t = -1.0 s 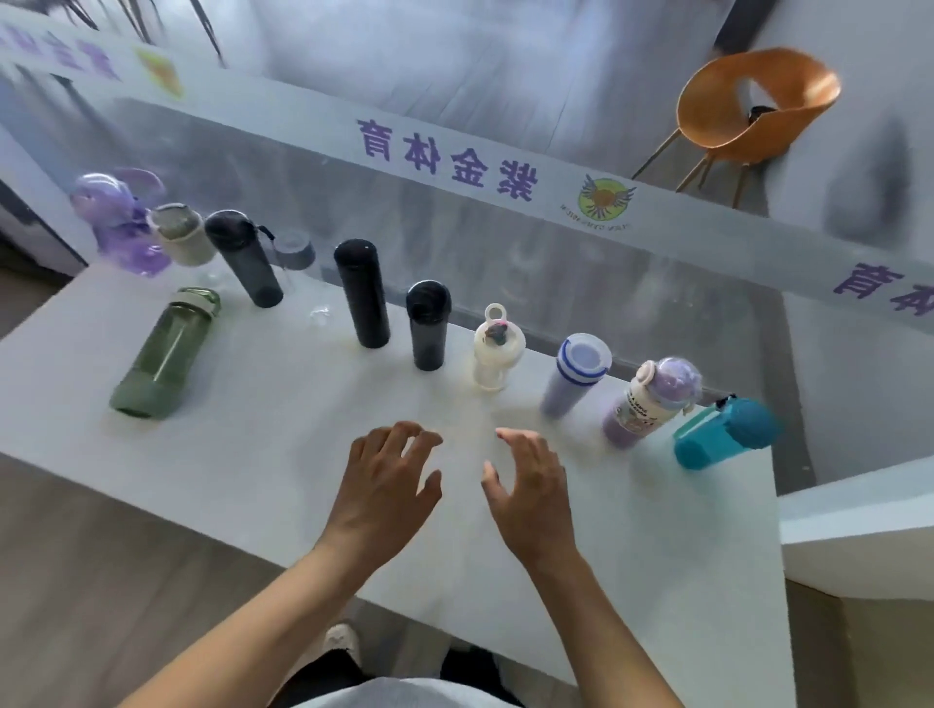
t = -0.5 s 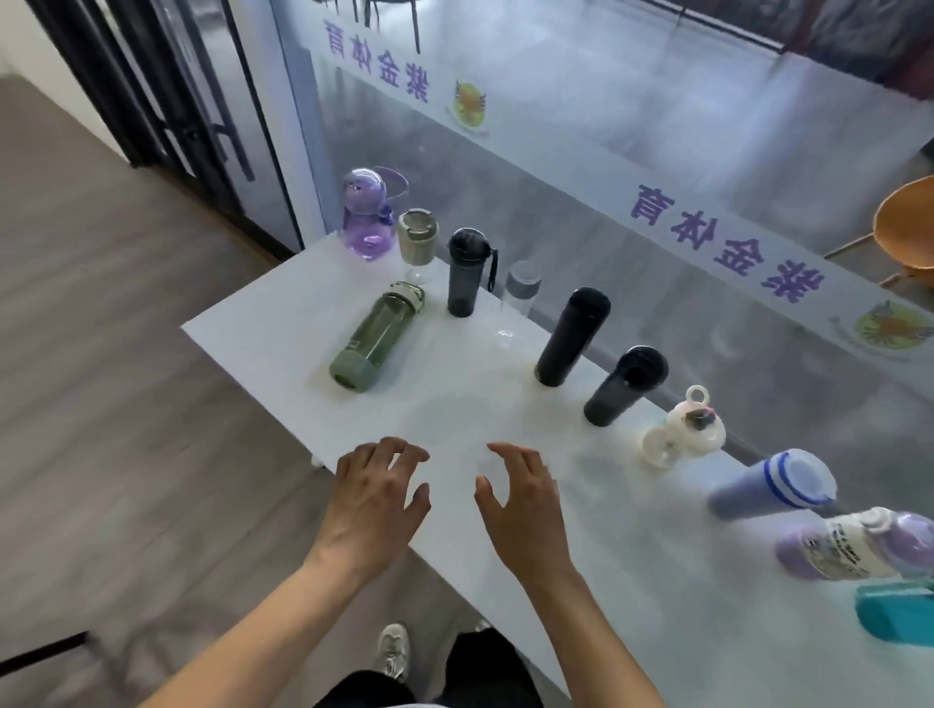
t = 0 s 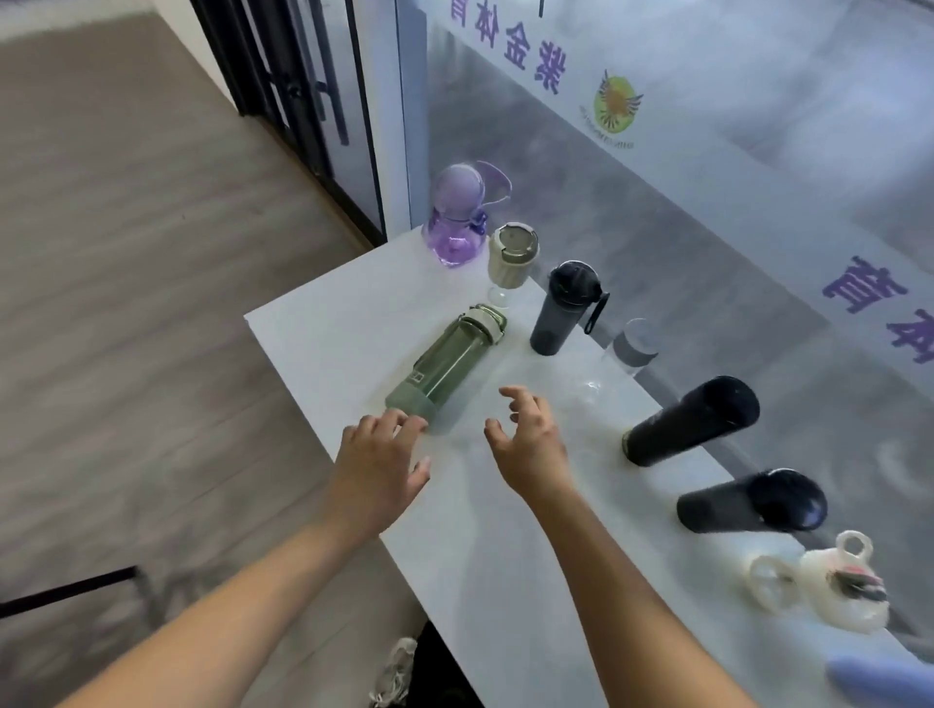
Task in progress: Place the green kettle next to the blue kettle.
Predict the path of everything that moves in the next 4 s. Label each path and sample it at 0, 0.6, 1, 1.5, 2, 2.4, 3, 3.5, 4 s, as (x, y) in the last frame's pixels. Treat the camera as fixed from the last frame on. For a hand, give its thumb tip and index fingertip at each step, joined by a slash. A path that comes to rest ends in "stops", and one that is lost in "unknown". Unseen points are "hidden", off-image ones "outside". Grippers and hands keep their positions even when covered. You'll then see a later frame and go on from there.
green translucent water bottle: (447, 363) (445, 349) (455, 416) (518, 543) (656, 700) outside outside outside outside
left hand: (421, 466)/(417, 434) (424, 406)/(407, 352) (432, 482)/(417, 420) (452, 638)/(464, 546) (555, 707)/(579, 639) outside outside outside outside
right hand: (491, 420)/(500, 392) (498, 383)/(506, 363) (499, 419)/(526, 399) (565, 506)/(595, 499) outside/(755, 687) outside outside outside outside

